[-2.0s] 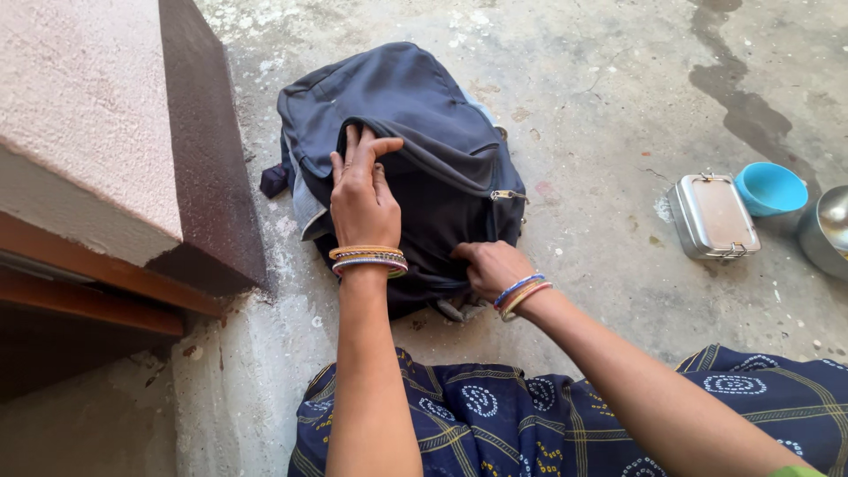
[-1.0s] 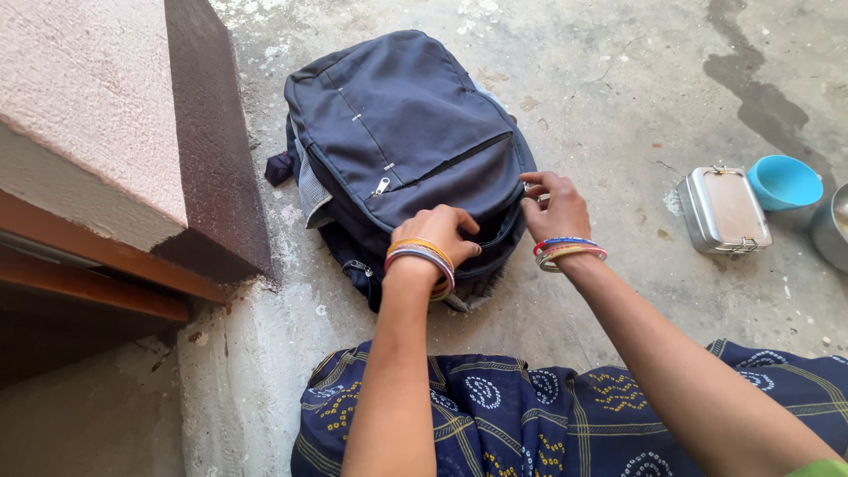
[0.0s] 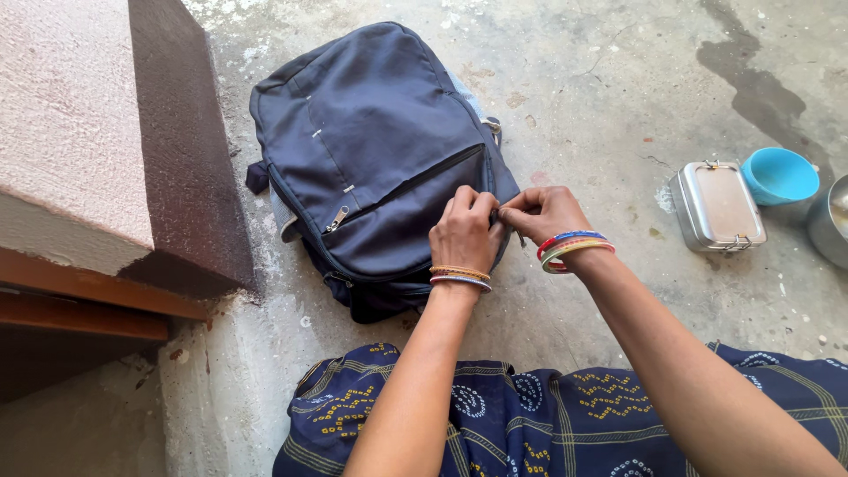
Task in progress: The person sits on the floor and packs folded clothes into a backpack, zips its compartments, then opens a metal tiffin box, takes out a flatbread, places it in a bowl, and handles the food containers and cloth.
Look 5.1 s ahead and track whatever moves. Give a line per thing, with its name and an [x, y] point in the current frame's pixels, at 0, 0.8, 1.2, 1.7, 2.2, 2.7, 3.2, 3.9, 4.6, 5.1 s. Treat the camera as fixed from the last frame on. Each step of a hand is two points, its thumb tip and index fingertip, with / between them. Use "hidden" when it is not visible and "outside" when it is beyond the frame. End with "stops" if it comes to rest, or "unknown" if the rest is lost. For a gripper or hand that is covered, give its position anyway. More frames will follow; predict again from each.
left hand: [504, 220]/[491, 206] [477, 195]/[472, 197] [477, 196]/[472, 197] [443, 205]/[437, 201] [424, 210]/[416, 208] [337, 208]/[331, 209] [437, 244]/[455, 215] [379, 205]/[392, 185] [450, 239]/[463, 222] [441, 262]/[464, 240]
right hand: [503, 212]/[505, 215] [499, 189]/[491, 183] [508, 179]/[499, 173] [520, 157]/[511, 152] [497, 175]/[483, 178] [516, 167]/[507, 167] [505, 178]/[495, 173] [496, 178]/[492, 153] [504, 236]/[503, 222] [460, 260]/[466, 263]

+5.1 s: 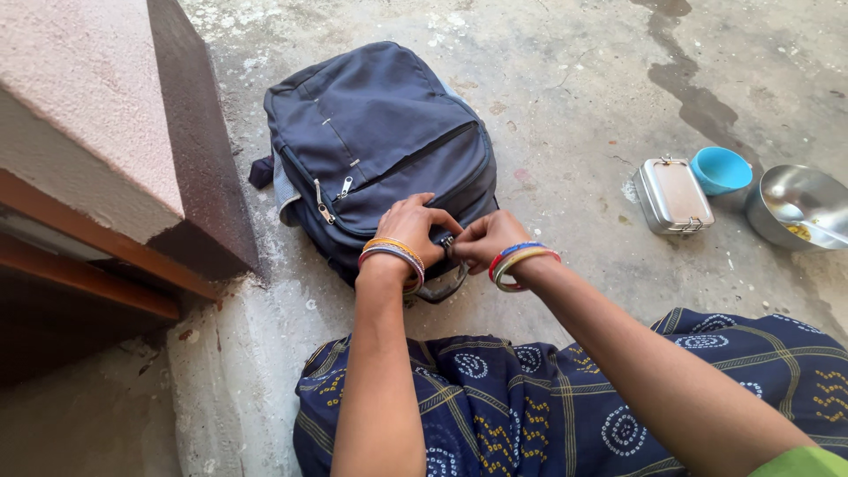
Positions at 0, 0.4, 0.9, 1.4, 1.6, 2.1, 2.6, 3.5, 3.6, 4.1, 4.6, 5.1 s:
folded grey shorts: hidden hidden hidden hidden hidden hidden hidden [504, 218] [522, 220] [591, 189] [566, 202] [576, 197]
left hand: [436, 250]/[456, 230] [448, 234]/[453, 218] [423, 225]/[404, 223] [335, 223]/[322, 224] [399, 211]/[394, 201] [391, 189]/[403, 140] [403, 189]/[418, 147] [432, 193]/[434, 176] [444, 194]/[441, 185] [577, 207]/[551, 181] [548, 223]/[505, 190] [503, 242]/[487, 210]
right hand: [453, 249]/[458, 252] [453, 221]/[458, 230] [461, 218]/[459, 212] [472, 205]/[471, 200] [476, 165]/[472, 160] [462, 182]/[452, 172] [422, 152]/[428, 154] [523, 204]/[514, 212] [551, 208]/[542, 218] [614, 197]/[599, 199] [579, 218]/[610, 187] [580, 227]/[580, 204]

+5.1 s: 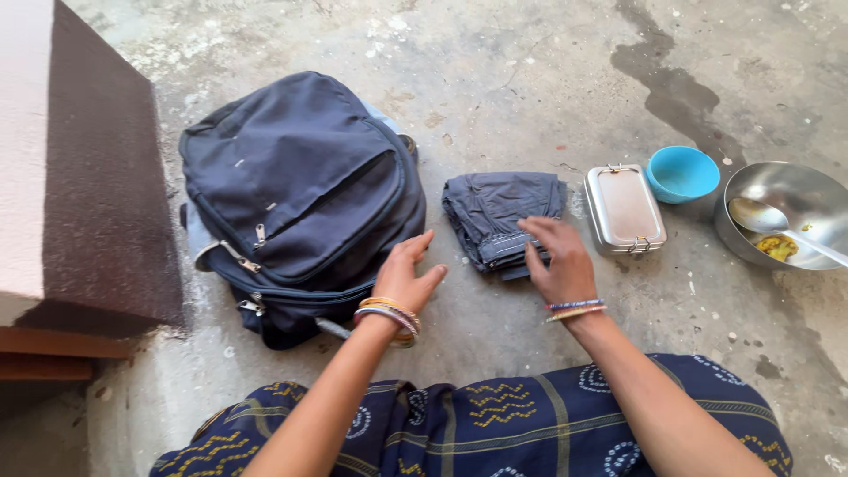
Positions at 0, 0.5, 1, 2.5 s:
folded cream-white cloth: hidden hidden [377, 222] [420, 244]
left hand: [442, 268]/[428, 232] [395, 274]/[401, 268] [345, 240]/[350, 202] [363, 236]/[360, 199]
right hand: [525, 246]/[523, 222] [456, 265]/[440, 246] [409, 217]/[388, 209] [434, 250]/[431, 236]

